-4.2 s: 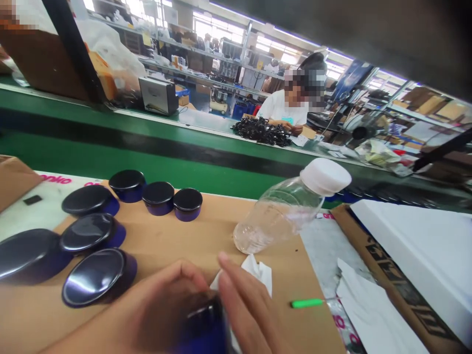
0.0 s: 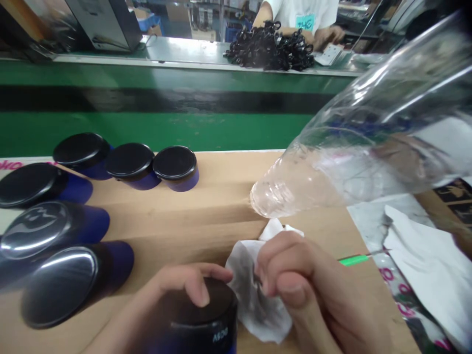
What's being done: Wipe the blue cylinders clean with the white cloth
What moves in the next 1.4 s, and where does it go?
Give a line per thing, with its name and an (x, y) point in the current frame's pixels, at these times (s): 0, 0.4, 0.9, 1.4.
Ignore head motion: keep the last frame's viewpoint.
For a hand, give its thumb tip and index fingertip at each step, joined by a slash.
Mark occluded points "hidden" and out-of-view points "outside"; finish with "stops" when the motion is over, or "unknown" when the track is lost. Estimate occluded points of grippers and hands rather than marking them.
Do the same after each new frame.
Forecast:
blue cylinder with black cap: hidden hidden (202, 309) (210, 315)
white wiping cloth: (254, 295) (253, 302) (255, 279) (252, 263)
right hand: (258, 284)/(257, 298) (237, 271)/(221, 274) (220, 288)/(196, 244) (222, 319)/(200, 239)

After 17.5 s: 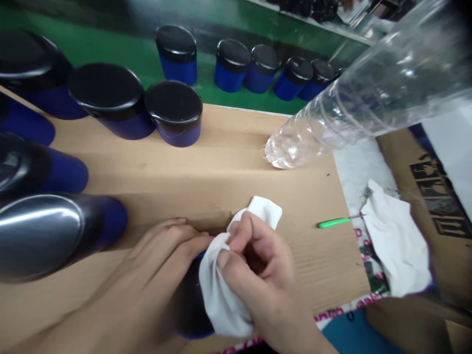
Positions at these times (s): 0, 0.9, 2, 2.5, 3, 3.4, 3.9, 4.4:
blue cylinder with black cap: hidden (204, 291) (203, 299) (196, 303) (193, 300) (182, 299) hidden (278, 240)
white wiping cloth: (221, 290) (240, 324) (240, 333) (222, 333) (213, 330) (243, 296) hidden (318, 328)
blue cylinder with black cap: (177, 53) (177, 53) (177, 53) (177, 53) (177, 53) (177, 53) (177, 53) (103, 52)
right hand: (217, 273)/(243, 273) (230, 295)/(253, 306) (232, 297)/(255, 304) (218, 304)/(207, 305) (220, 288)/(209, 297) (249, 232)/(233, 229) unknown

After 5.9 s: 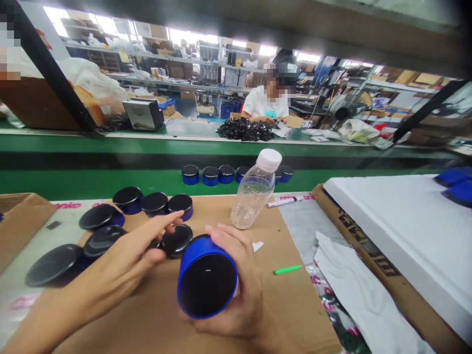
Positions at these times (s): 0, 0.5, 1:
blue cylinder with black cap: (206, 278) (201, 273) (194, 263)
left hand: (169, 247)/(185, 215) (182, 330)/(203, 240) (187, 275)/(195, 237)
right hand: (169, 311)/(209, 233) (195, 305)/(204, 230) (216, 283)/(207, 224)

